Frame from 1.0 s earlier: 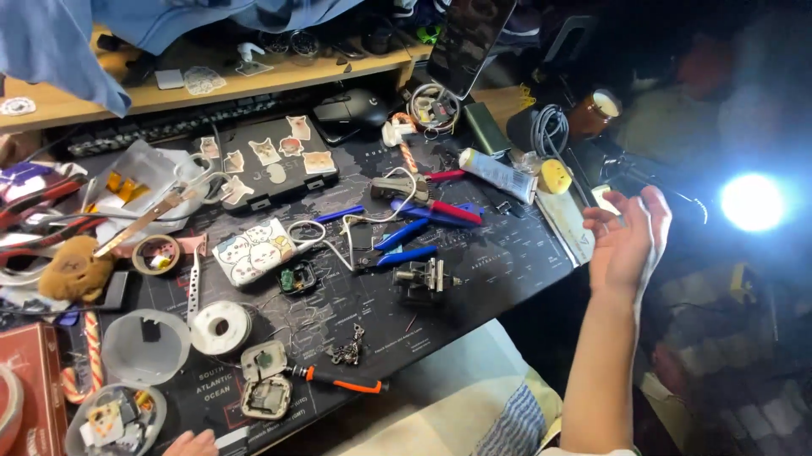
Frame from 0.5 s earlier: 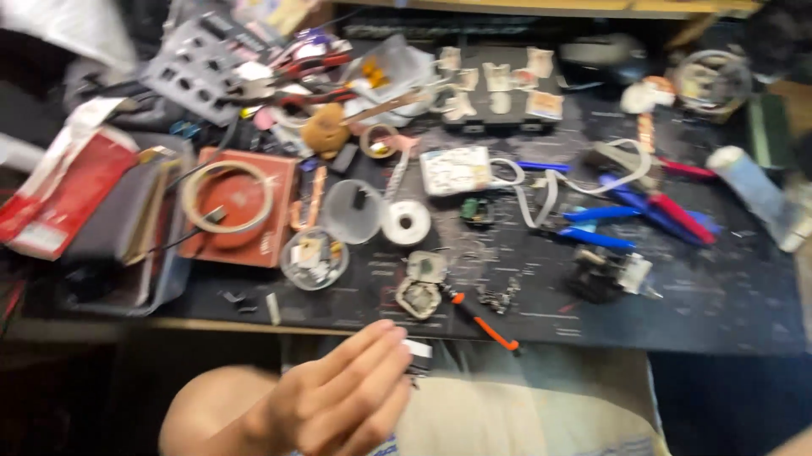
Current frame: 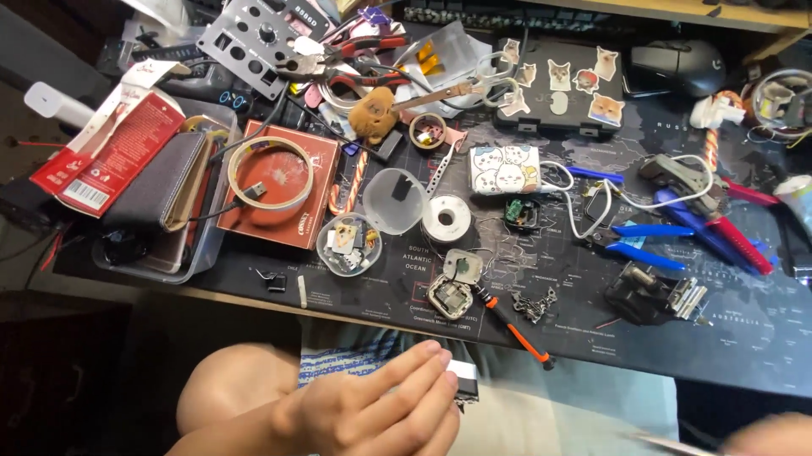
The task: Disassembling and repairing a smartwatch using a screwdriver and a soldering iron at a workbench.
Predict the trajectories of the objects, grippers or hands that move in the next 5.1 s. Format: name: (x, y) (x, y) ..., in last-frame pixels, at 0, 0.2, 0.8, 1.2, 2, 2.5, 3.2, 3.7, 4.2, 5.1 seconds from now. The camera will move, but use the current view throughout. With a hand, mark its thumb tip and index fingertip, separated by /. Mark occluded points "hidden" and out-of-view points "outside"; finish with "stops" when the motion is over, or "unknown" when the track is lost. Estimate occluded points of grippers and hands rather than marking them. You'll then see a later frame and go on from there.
black-handled soldering iron: (749, 453) (658, 386) (599, 349) (597, 349) (603, 353) (604, 359) (590, 333) (525, 367) (792, 447) (782, 381)
small black battery with white label: (462, 379) (464, 372) (458, 353) (457, 354) (462, 358) (463, 360) (460, 354) (472, 376) (756, 347) (736, 339)
left hand: (446, 400)/(451, 401) (446, 396)/(457, 394) (418, 377)/(445, 364) (426, 376)/(447, 367) (442, 378)/(455, 375) (453, 391)/(451, 378) (436, 368)/(448, 365) (448, 386)/(461, 378) (393, 284)/(401, 295) (389, 272)/(399, 290)
right hand: outside/(766, 413) (726, 375)/(691, 375) (632, 326)/(612, 329) (629, 329)/(608, 331) (636, 337)/(612, 336) (639, 343)/(615, 343) (607, 368)/(615, 364) (482, 387)/(535, 401) (750, 363)/(770, 365) (742, 357)/(773, 380)

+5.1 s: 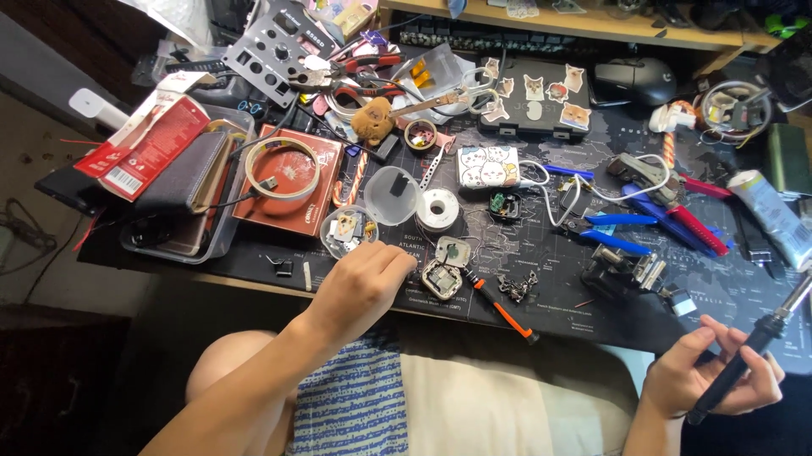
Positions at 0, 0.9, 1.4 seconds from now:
black-handled soldering iron: (749, 351) outside outside
left hand: (393, 258)/(403, 274) (449, 247)/(461, 241) outside
right hand: (714, 332)/(741, 350) outside outside

